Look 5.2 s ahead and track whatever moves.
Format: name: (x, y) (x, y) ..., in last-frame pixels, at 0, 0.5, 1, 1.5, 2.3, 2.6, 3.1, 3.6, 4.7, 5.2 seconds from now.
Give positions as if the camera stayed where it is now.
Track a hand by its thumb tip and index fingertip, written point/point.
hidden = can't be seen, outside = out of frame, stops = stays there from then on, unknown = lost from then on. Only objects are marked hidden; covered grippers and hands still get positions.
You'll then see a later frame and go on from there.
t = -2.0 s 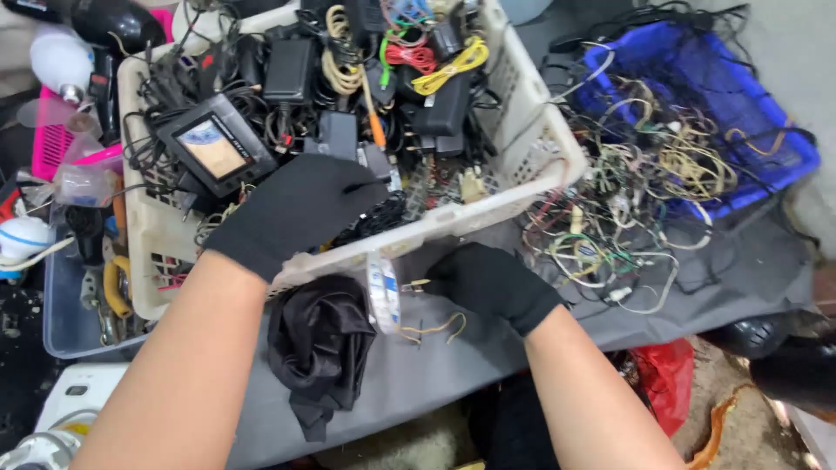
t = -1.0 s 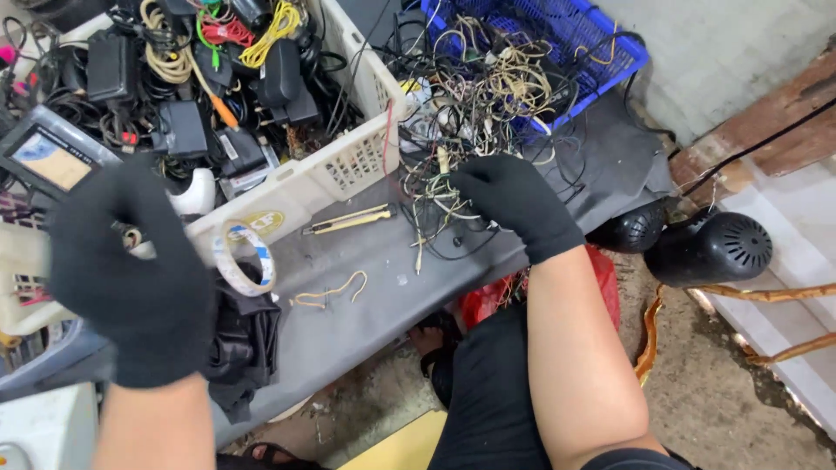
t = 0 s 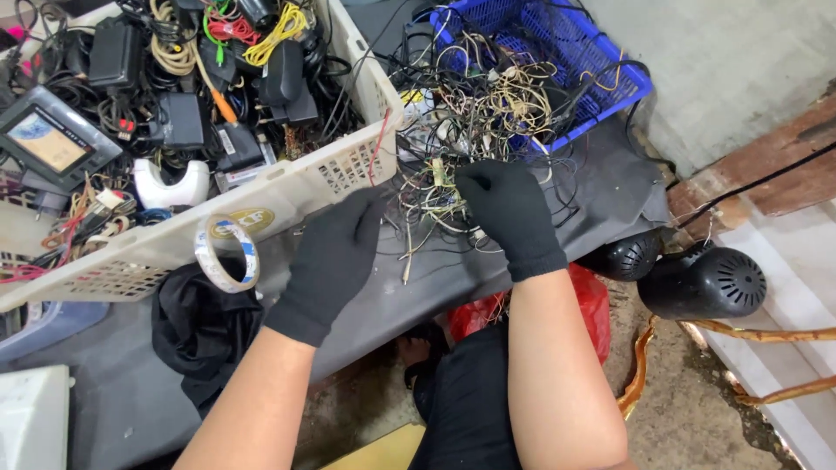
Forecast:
thin dark cable with small connectors: hidden hidden hidden hidden hidden hidden hidden hidden (395, 107) (381, 138)
left hand: (384, 201)/(389, 196) (302, 124)/(315, 117) (419, 170)/(429, 136) (431, 170)/(440, 136) (438, 4)/(453, 22) outside (396, 8)/(389, 58) (421, 137)/(418, 144) (375, 43)/(336, 119) (361, 151)/(339, 179)
right hand: (457, 180)/(453, 172) (451, 171)/(458, 168) (457, 162)/(437, 185) (484, 131)/(491, 146) (466, 139)/(476, 105) (475, 136)/(516, 89) (513, 126)/(500, 141) (589, 122)/(575, 116) (442, 139)/(437, 146) (531, 121)/(512, 123)

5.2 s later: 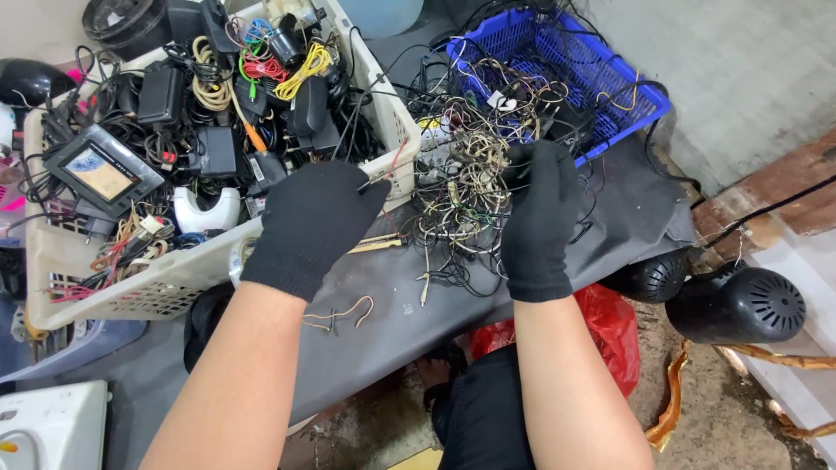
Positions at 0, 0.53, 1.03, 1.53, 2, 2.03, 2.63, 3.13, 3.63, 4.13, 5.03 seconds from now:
tangle of thin mixed wires: (470, 176) (469, 177) (463, 178) (465, 173) (457, 182) (457, 181) (466, 173) (453, 188) (457, 181) (452, 180) (462, 181)
thin dark cable with small connectors: (398, 167) (367, 131) (463, 156) (466, 197) (413, 173) (413, 172) (419, 187) (415, 198) (452, 207) (435, 193) (422, 205)
left hand: (380, 180)/(359, 206) (274, 93)/(294, 119) (412, 156)/(387, 65) (465, 208)/(462, 192) (381, 139)/(393, 148) (372, 135)/(386, 146) (394, 143)/(412, 140) (422, 207)/(422, 167) (440, 201)/(444, 194) (431, 178)/(438, 180) (400, 218)/(415, 230)
right hand: (543, 148)/(524, 150) (574, 152)/(557, 170) (515, 156)/(492, 151) (544, 156)/(499, 140) (481, 159)/(480, 147) (482, 160)/(480, 148) (430, 197)/(421, 180) (457, 169)/(445, 181) (503, 165)/(487, 181) (454, 175)/(452, 184) (505, 151)/(497, 158)

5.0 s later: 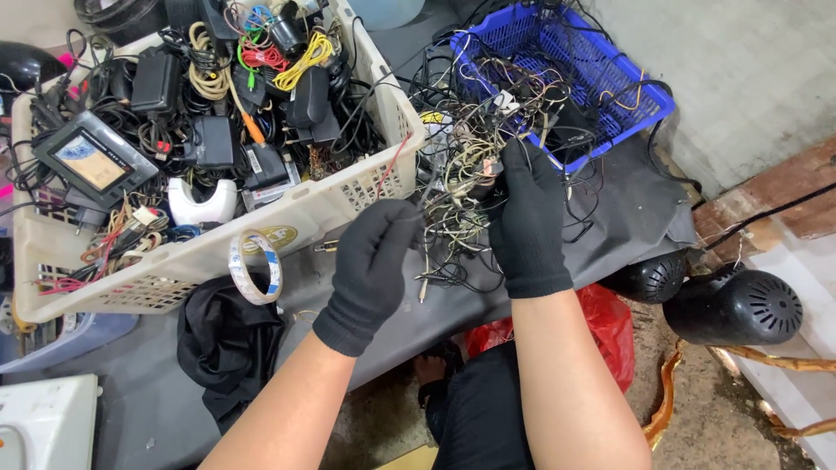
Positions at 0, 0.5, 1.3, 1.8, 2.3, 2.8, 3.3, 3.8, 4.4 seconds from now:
tangle of thin mixed wires: (468, 176) (474, 175) (462, 176) (464, 174) (459, 176) (463, 180) (455, 178) (471, 174) (485, 181)
thin dark cable with small connectors: (428, 200) (413, 236) (427, 198) (435, 176) (373, 133) (388, 154) (304, 128) (239, 194) (400, 263)
left hand: (405, 213)/(420, 225) (410, 244)/(413, 257) (403, 205)/(415, 172) (425, 159)/(426, 186) (299, 94)/(326, 141) (346, 158)/(351, 179) (113, 97)/(185, 118) outside/(53, 212) (387, 235)/(380, 179)
right hand: (512, 146)/(503, 154) (534, 142)/(532, 156) (480, 162)/(451, 138) (407, 215)/(428, 153) (459, 166)/(476, 172) (494, 173)/(477, 199) (459, 189)/(457, 161) (399, 217)/(401, 197) (383, 227)/(365, 214)

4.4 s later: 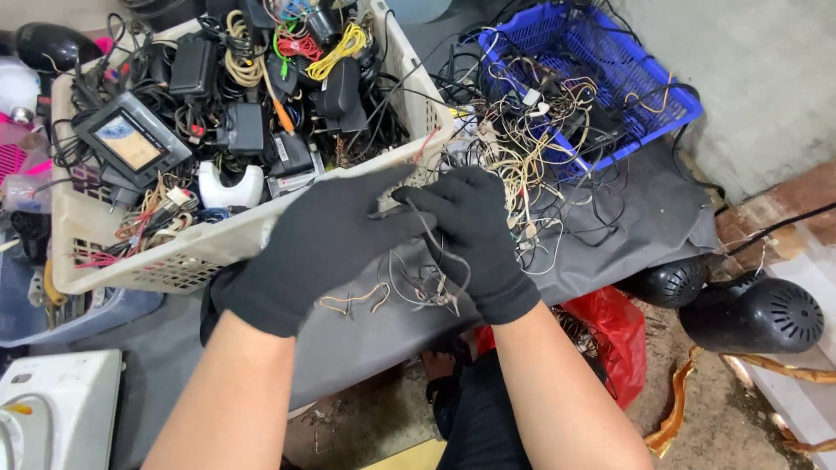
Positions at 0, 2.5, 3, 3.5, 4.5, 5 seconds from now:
tangle of thin mixed wires: (509, 176) (492, 183) (519, 203) stops
thin dark cable with small connectors: (431, 248) (195, 110) (59, 206) (39, 361) (172, 364) (145, 358)
left hand: (421, 220)/(412, 168) (29, 46)/(44, 70) outside outside (48, 416)/(74, 410) outside
right hand: (419, 210)/(400, 199) (417, 243)/(406, 235) (427, 195)/(412, 176) (179, 368)/(162, 320) (173, 325)/(177, 315) (199, 307)/(189, 294)

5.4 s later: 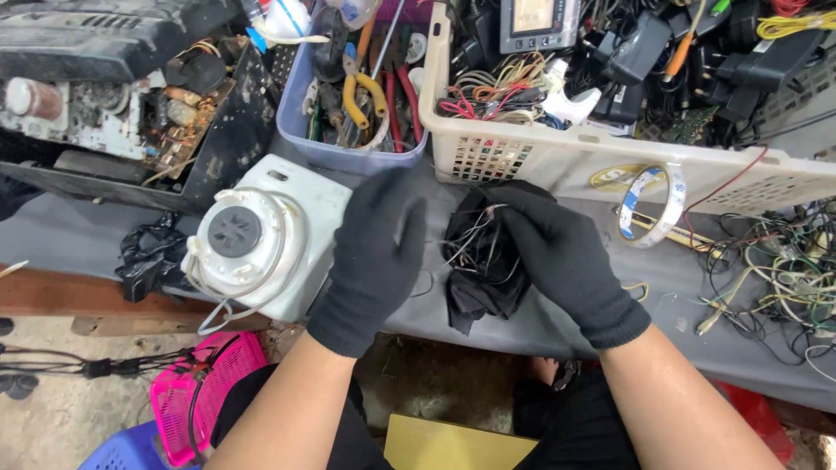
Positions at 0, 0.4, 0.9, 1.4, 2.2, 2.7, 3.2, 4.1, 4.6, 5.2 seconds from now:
thin dark cable with small connectors: (477, 235) (474, 235) (483, 226) (465, 216) (452, 211) (441, 211) (443, 224) (455, 237) stops
left hand: (428, 199)/(423, 162) (465, 223)/(482, 197) (473, 214)/(483, 204) (416, 181)/(421, 169) (390, 161)/(401, 162) (391, 165)/(367, 189) (434, 189)/(401, 214) (430, 228)/(430, 194) (424, 227)/(421, 229) (387, 182)/(407, 184)
right hand: (500, 206)/(488, 187) (484, 203)/(479, 208) (514, 192)/(498, 212) (577, 174)/(555, 178) (532, 224)/(535, 229) (539, 206)/(536, 230) (466, 257)/(480, 210) (488, 223)/(501, 247) (556, 201)/(547, 240) (630, 251)/(657, 291)

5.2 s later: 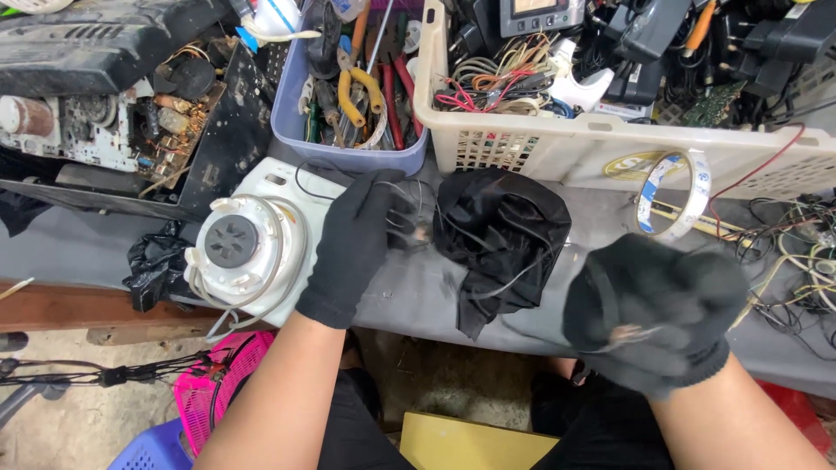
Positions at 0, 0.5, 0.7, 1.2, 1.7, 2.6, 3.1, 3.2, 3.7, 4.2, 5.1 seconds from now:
thin dark cable with small connectors: (457, 248) (438, 230) (441, 224) (438, 233) (459, 230) (460, 240) (453, 237) (452, 237) (467, 238) (461, 249) (468, 244)
left hand: (383, 187)/(405, 187) (351, 161)/(403, 181) (357, 166)/(399, 176) (357, 160)/(402, 171) (435, 198)/(453, 201) (464, 233)/(464, 196) (454, 202)/(458, 224) (453, 197)/(461, 224) (439, 198)/(449, 198) (446, 243)/(466, 181) (440, 214)/(437, 216)
right hand: (643, 264)/(676, 305) (555, 204)/(539, 232) (627, 219)/(586, 228) (506, 233)/(518, 196) (473, 240)/(470, 220) (500, 223)/(509, 215) (509, 217)/(500, 202) (496, 226)/(485, 222) (491, 220)/(481, 234) (481, 244)/(483, 221) (505, 311)/(510, 279)

